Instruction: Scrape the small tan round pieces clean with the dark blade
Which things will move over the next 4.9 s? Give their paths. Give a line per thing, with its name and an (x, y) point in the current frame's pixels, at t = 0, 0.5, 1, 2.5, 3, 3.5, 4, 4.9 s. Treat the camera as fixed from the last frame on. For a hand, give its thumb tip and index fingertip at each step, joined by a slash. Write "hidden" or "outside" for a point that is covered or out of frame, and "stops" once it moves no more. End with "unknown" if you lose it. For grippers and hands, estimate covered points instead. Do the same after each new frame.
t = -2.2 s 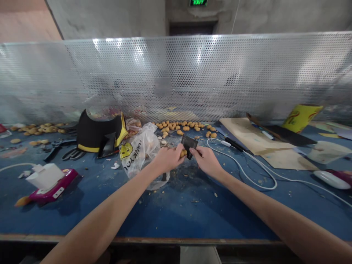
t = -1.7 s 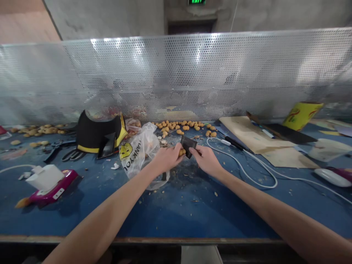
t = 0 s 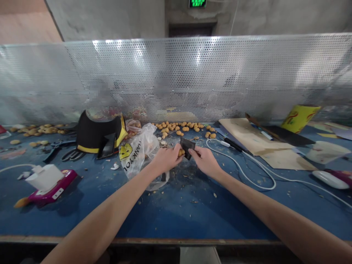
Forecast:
small tan gourd-shaped piece: (181, 153) (165, 138) (171, 143) (178, 148) (184, 152) (185, 154) (186, 156) (186, 158)
dark flat scraping blade: (188, 146) (195, 141) (195, 140) (184, 149) (190, 152) (191, 153) (194, 159) (196, 158)
left hand: (182, 155)/(178, 150) (161, 133)/(175, 134) (167, 137)/(180, 144) (180, 150)/(176, 146) (179, 158)/(182, 150) (185, 158)/(188, 151) (185, 160)/(191, 151) (185, 163)/(188, 154)
right hand: (190, 150)/(192, 158) (199, 143)/(203, 152) (199, 142)/(202, 151) (184, 155)/(179, 146) (182, 160)/(182, 146) (189, 157)/(188, 157) (193, 157)/(189, 159) (191, 161)/(184, 159)

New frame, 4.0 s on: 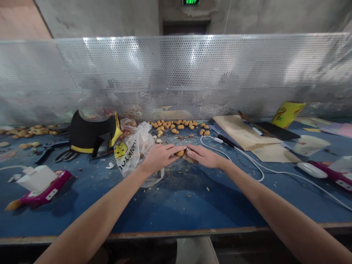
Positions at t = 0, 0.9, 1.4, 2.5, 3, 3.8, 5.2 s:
small tan gourd-shaped piece: (180, 153) (181, 154) (181, 153) (179, 153) (177, 150) (177, 150) (175, 146)
dark flat scraping blade: (188, 155) (190, 154) (189, 155) (189, 158) (184, 151) (184, 155) (186, 148)
left hand: (180, 156)/(185, 148) (179, 159)/(182, 150) (181, 157)/(179, 151) (182, 156)/(180, 157) (177, 144)/(176, 157) (179, 150)/(175, 157) (175, 150)/(175, 143)
right hand: (187, 153)/(183, 155) (185, 157)/(178, 155) (184, 158)/(183, 157) (184, 153)/(187, 161) (182, 154)/(179, 151) (180, 155)/(182, 159) (184, 148)/(184, 149)

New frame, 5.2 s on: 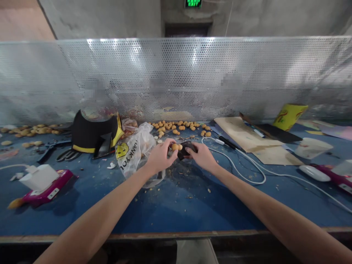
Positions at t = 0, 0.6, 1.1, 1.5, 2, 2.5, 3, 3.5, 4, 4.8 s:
small tan gourd-shaped piece: (177, 147) (179, 149) (180, 149) (181, 149) (180, 148) (176, 143) (177, 145) (179, 151) (178, 154) (177, 161)
left hand: (176, 151)/(176, 144) (180, 154)/(177, 148) (179, 154)/(177, 151) (180, 153)/(179, 150) (179, 153)/(180, 149) (177, 148)/(175, 144) (180, 148)/(177, 148) (184, 156)/(183, 145) (184, 162)/(181, 149) (181, 168)/(182, 155)
right hand: (185, 149)/(185, 150) (183, 154)/(178, 148) (183, 154)/(180, 149) (185, 146)/(181, 147) (186, 145)/(183, 145) (186, 147)/(182, 142) (186, 149)/(190, 138) (187, 151)/(182, 149) (185, 153)/(181, 151) (181, 158)/(177, 156)

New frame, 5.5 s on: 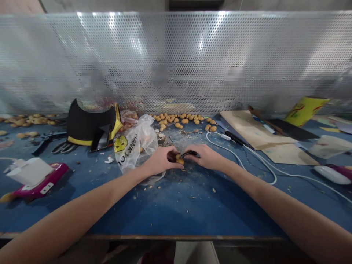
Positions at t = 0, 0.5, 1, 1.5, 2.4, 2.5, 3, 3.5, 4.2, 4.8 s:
right hand: (184, 157)/(181, 156) (183, 158)/(185, 158) (183, 156)/(186, 157) (183, 157)/(185, 158) (183, 157)/(184, 159) (184, 158)/(185, 159) (184, 155)/(185, 156) (183, 156)/(185, 158) (183, 155)/(189, 156) (182, 153)/(187, 156)

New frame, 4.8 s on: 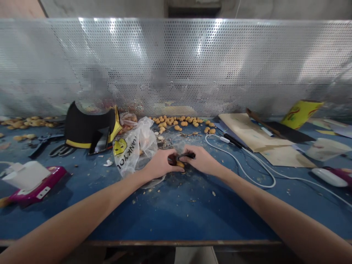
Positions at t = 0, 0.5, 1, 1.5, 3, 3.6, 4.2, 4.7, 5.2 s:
dark flat scraping blade: (188, 155) (193, 146) (190, 149) (189, 152) (188, 155) stops
left hand: (185, 170)/(178, 162) (183, 167)/(182, 155) (185, 170)/(182, 158) (185, 170)/(182, 158) (184, 171)/(178, 160) stops
right hand: (181, 156)/(187, 158) (187, 149)/(189, 147) (186, 155)/(184, 149) (184, 156)/(182, 152) (183, 156)/(179, 156) stops

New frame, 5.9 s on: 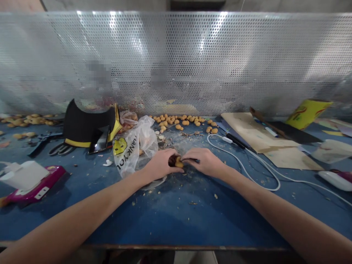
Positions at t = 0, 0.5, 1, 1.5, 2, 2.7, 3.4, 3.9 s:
dark flat scraping blade: (191, 161) (191, 160) (190, 161) (196, 162) (194, 162) (192, 163) (193, 166) (190, 168)
right hand: (186, 160)/(181, 161) (186, 159)/(182, 161) (186, 160)/(181, 161) (192, 162)/(188, 161) (191, 162)/(190, 161) (191, 161)/(187, 163) (195, 164)/(186, 165) (192, 163)/(186, 165)

